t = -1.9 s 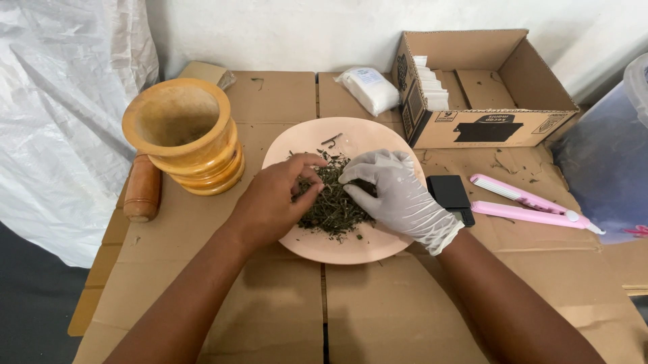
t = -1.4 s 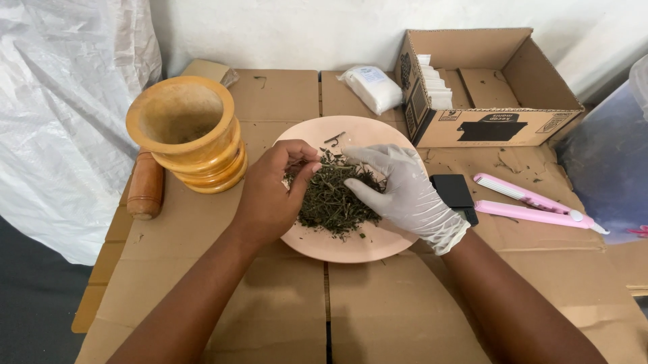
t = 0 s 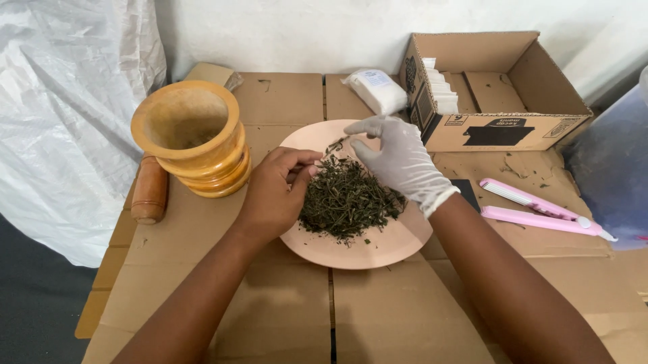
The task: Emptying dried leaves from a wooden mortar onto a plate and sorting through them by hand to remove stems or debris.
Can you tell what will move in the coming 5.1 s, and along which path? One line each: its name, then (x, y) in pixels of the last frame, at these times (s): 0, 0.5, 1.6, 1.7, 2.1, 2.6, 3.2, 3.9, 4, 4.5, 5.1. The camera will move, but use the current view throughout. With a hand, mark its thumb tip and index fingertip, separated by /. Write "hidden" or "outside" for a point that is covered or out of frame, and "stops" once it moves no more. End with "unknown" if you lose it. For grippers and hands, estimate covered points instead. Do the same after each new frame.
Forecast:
thin wiry dried stem: hidden (338, 175) (321, 150) (317, 144) (322, 149) (338, 159) (343, 153) (334, 157) (330, 153) (334, 156) (316, 137)
left hand: (311, 165)/(321, 156) (331, 179)/(332, 168) (308, 153)/(309, 148) (305, 150)/(304, 145) (315, 160)/(311, 156) (323, 162)/(325, 160) (321, 162)/(327, 160) (324, 163)/(326, 160) (321, 161)/(323, 158) (321, 160)/(324, 157) (301, 149)/(299, 143)
right hand: (354, 141)/(344, 130) (348, 178)/(342, 169) (335, 181)/(331, 174) (342, 174)/(336, 168) (338, 201)/(334, 188) (348, 174)/(347, 160) (355, 167)/(358, 157) (338, 190)/(343, 169) (345, 182)/(348, 160) (333, 203)/(330, 173) (352, 189)/(336, 182)

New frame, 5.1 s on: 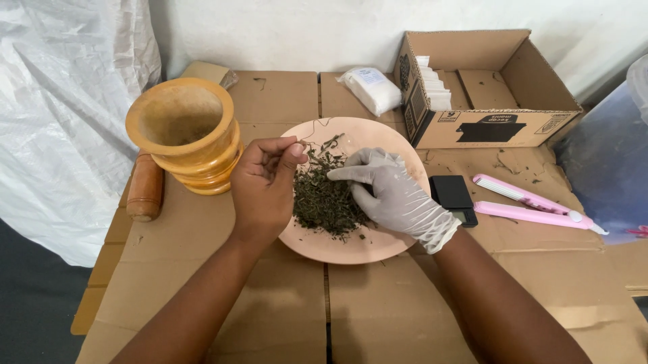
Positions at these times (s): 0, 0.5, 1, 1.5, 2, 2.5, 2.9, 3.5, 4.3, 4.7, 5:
thin wiry dried stem: (311, 134) (329, 156) (333, 157) (338, 141) (330, 127) (333, 127) (335, 127) (355, 140) stops
greenish dried stem: hidden hidden hidden hidden hidden hidden hidden (347, 198) (342, 174) (340, 167) (340, 169)
left hand: (296, 146)/(294, 140) (321, 163)/(323, 156) (317, 161)/(319, 156) (319, 161)/(317, 151) (309, 158)/(310, 149) (309, 161)/(311, 149) (313, 164)/(316, 151) (337, 203)/(338, 194) (323, 174)/(331, 154) (332, 180)/(330, 143) (325, 176)/(332, 168)
right hand: (347, 186)/(331, 180) (326, 196)/(337, 137) (346, 163)/(339, 152) (349, 146)/(345, 136) (338, 127)/(339, 116) (321, 146)/(321, 136) (337, 133)/(333, 123) (354, 214)/(348, 192) (358, 176)/(350, 172) (355, 176)/(348, 168) (349, 174)/(350, 164)

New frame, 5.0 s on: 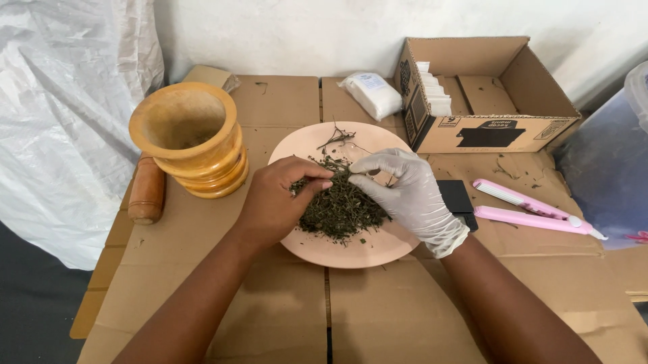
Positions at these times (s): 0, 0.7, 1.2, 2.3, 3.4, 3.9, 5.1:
greenish dried stem: (341, 174) (345, 161) (346, 149) (338, 139) (338, 139) (338, 139) hidden
small dried twig: hidden hidden hidden hidden (334, 187) (336, 184) (343, 168)
left hand: (326, 181)/(333, 173) (322, 181)/(331, 154) (322, 170)/(328, 163) (330, 193)/(333, 191) (322, 185)/(327, 182) (322, 180)/(329, 177) (337, 193)/(334, 172)
right hand: (350, 178)/(351, 169) (354, 170)/(352, 165) (357, 158)/(356, 155) (351, 180)/(341, 165) (341, 197)/(334, 184) (342, 189)/(341, 179) (353, 171)/(351, 163)

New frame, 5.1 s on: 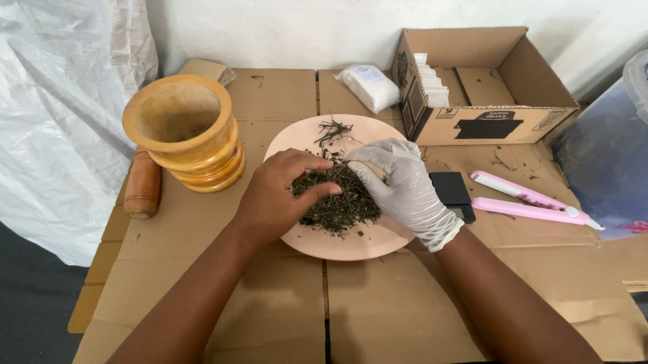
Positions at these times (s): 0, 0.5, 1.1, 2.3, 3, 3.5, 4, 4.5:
small dried twig: (340, 161) (333, 168) (339, 150) (333, 127) hidden hidden hidden hidden
slender dried stem: hidden hidden hidden hidden hidden (350, 162) (333, 154) (331, 151)
left hand: (335, 185)/(332, 165) (322, 169)/(327, 161) (321, 168)/(321, 142) (330, 192)/(331, 182) (340, 200)/(341, 186) (336, 187)/(339, 163) (318, 161)/(324, 148) (318, 158)/(320, 148)
right hand: (351, 164)/(348, 155) (345, 171)/(341, 163) (349, 156)/(346, 150) (347, 130)/(337, 126) (362, 206)/(364, 189) (362, 170)/(348, 160) (346, 182)/(337, 156) (340, 169)/(336, 144)

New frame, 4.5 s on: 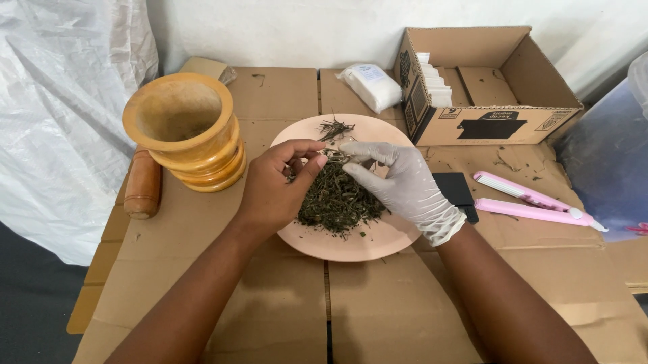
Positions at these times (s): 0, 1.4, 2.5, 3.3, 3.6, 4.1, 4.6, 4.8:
slender dried stem: (333, 151) (337, 153) (331, 127) hidden hidden hidden hidden hidden
left hand: (321, 157)/(323, 147) (323, 157)/(323, 155) (318, 164)/(321, 140) (334, 186)/(333, 165) (339, 196)/(336, 173) (335, 184)/(336, 167) (350, 191)/(348, 171) (349, 188)/(349, 171)
right hand: (343, 169)/(339, 143) (346, 157)/(341, 145) (342, 130)/(337, 123) (347, 152)/(341, 149) (348, 193)/(342, 170) (358, 172)/(352, 156) (355, 162)/(358, 147) (355, 159)/(360, 143)

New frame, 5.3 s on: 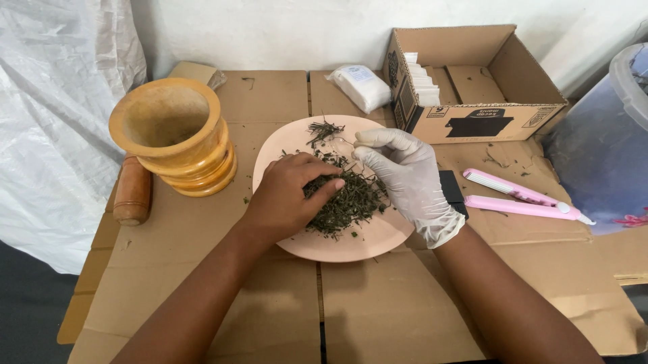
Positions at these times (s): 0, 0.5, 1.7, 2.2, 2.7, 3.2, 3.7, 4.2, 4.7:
fine pale dried stem: (348, 145) (339, 159) (335, 155) (330, 153) (324, 146) (317, 130) (319, 130) hidden hidden
left hand: (339, 181)/(341, 173) (328, 166)/(334, 159) (314, 157)/(318, 152) (317, 155)/(318, 150) (312, 152)/(314, 140) (310, 159)/(309, 129) (313, 164)/(313, 133) (325, 185)/(329, 169) (332, 189)/(332, 179)
right hand: (350, 150)/(357, 135) (343, 163)/(342, 153) (344, 163)/(348, 152) (341, 160)/(338, 153) (335, 147)/(335, 143) (322, 135)/(321, 131) (325, 137)/(323, 131) (337, 153)/(332, 145) (344, 189)/(334, 171)

